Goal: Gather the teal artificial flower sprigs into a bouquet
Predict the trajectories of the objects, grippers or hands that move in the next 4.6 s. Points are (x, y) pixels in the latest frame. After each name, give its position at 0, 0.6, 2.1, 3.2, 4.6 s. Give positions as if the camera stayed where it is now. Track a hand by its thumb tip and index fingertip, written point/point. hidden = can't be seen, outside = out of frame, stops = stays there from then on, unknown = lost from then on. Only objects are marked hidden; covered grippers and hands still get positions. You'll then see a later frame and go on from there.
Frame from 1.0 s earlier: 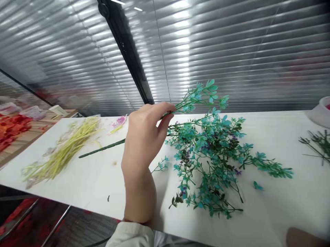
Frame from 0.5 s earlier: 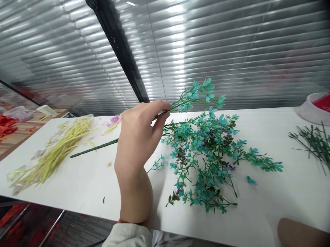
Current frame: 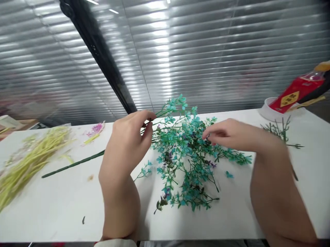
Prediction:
teal flower bouquet on a long green stem: (144, 127) (147, 126) (146, 110) (158, 109) (181, 120)
teal flower sprig: hidden hidden (220, 114) (325, 21) (235, 97)
left hand: (150, 124)/(156, 122) (151, 125)/(156, 123) (138, 109)/(138, 104) (157, 114)/(147, 95) (180, 126)/(175, 107)
right hand: (212, 144)/(203, 147) (208, 151)/(204, 156) (245, 98)/(245, 104) (297, 67)/(298, 64) (198, 116)/(206, 112)

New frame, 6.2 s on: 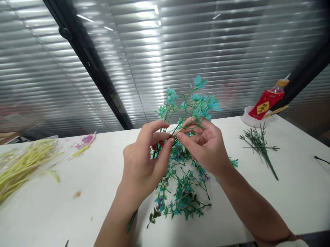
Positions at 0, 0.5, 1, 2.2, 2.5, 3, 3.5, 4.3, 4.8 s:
teal flower bouquet on a long green stem: (170, 130) (177, 131) (181, 127) (180, 124) (175, 124) (164, 117) (155, 113) (156, 113) (158, 117)
left hand: (171, 142)/(168, 127) (171, 138)/(166, 124) (176, 141)/(177, 128) (170, 137)/(171, 136) (171, 136)/(168, 137) (163, 132)/(159, 131) (157, 129)/(153, 130) stops
right hand: (174, 137)/(185, 128) (185, 133)/(187, 123) (178, 137)/(176, 132) (186, 129)/(182, 130) (186, 125)/(182, 124) (187, 125)/(185, 127) (192, 137)/(188, 138) (182, 141)/(178, 142) (186, 131)/(180, 131)

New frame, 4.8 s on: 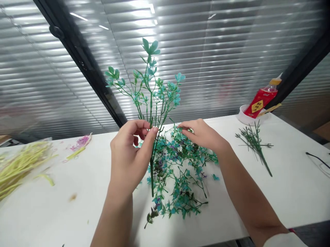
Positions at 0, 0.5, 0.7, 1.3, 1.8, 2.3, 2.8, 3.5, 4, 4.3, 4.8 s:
teal flower bouquet on a long green stem: (154, 117) (153, 116) (151, 114) (154, 115) (151, 115) (154, 115) (160, 117) (161, 117) (162, 118) (163, 122) (162, 124)
teal flower sprig: (190, 141) (188, 135) (187, 134) (176, 142) (175, 142) (173, 145) (168, 149) (179, 145) (199, 139) (210, 116) (183, 119)
left hand: (154, 130)/(151, 130) (154, 129)/(149, 128) (152, 128)/(147, 129) (154, 127)/(148, 127) (153, 128)/(148, 129) (154, 130)/(150, 130) (159, 132)/(155, 132) stops
right hand: (182, 131)/(176, 131) (186, 125)/(177, 120) (187, 125)/(180, 122) (176, 138)/(167, 134) (176, 138)/(167, 135) (175, 142)/(165, 134) (168, 148)/(158, 144) (185, 136)/(173, 125) (190, 124)/(188, 117) (185, 124)/(184, 121) (177, 130)/(180, 131)

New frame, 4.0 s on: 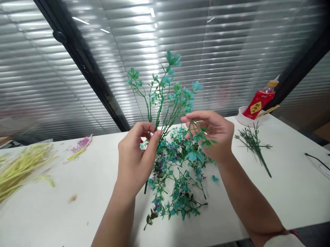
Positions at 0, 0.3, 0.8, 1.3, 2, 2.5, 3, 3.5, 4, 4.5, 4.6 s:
teal flower bouquet on a long green stem: (161, 120) (162, 124) (161, 125) (148, 130) (152, 130) (155, 130) (161, 127) (162, 129) (160, 129) (157, 129) (158, 129)
teal flower sprig: (197, 141) (207, 118) (182, 121) (174, 126) (176, 131) (179, 132) (209, 120) (231, 116) (237, 113) (236, 103) (233, 100)
left hand: (159, 132)/(156, 133) (159, 133)/(156, 133) (159, 133)/(156, 133) (151, 130)/(153, 128) (165, 138)/(165, 137) (168, 142)/(164, 139) (163, 135)/(156, 136) (162, 134)/(153, 129) (159, 135)/(147, 127) (156, 133)/(142, 125) (154, 133)/(140, 125)
right hand: (188, 125)/(186, 119) (184, 125)/(183, 123) (176, 131)/(179, 132) (178, 130)/(179, 135) (179, 126)/(173, 125) (188, 122)/(177, 120) (193, 116)/(192, 112) (201, 109)/(202, 108) (206, 108)/(206, 107) (208, 103)/(206, 105) (209, 102)/(205, 106)

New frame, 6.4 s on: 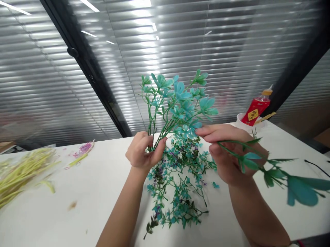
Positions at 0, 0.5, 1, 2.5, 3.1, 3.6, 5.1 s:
teal flower bouquet on a long green stem: (166, 120) (166, 120) (166, 120) (162, 124) (167, 124) (169, 130) (167, 137)
teal flower sprig: (268, 168) (258, 185) (260, 163) (200, 127) (201, 125) (196, 121) (194, 125)
left hand: (162, 139)/(156, 139) (161, 138)/(159, 136) (160, 137)/(159, 135) (155, 135)/(155, 134) (158, 131)/(161, 124) (168, 134)/(167, 136) (170, 138)/(172, 139)
right hand: (205, 148)/(206, 142) (201, 148)/(200, 148) (206, 137)/(205, 135) (199, 131)/(198, 138) (184, 139)/(186, 143) (176, 136)/(177, 135) (176, 131)/(176, 134)

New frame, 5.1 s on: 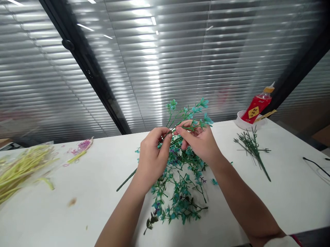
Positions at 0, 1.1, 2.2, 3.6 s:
teal flower bouquet on a long green stem: (168, 134) (169, 134) (167, 137) (145, 127)
left hand: (171, 135)/(172, 136) (170, 137)/(173, 138) (168, 141)/(166, 132) (142, 127)/(143, 124)
right hand: (176, 128)/(177, 131) (174, 133)/(175, 137) (174, 133)/(175, 137) (192, 127)/(190, 127)

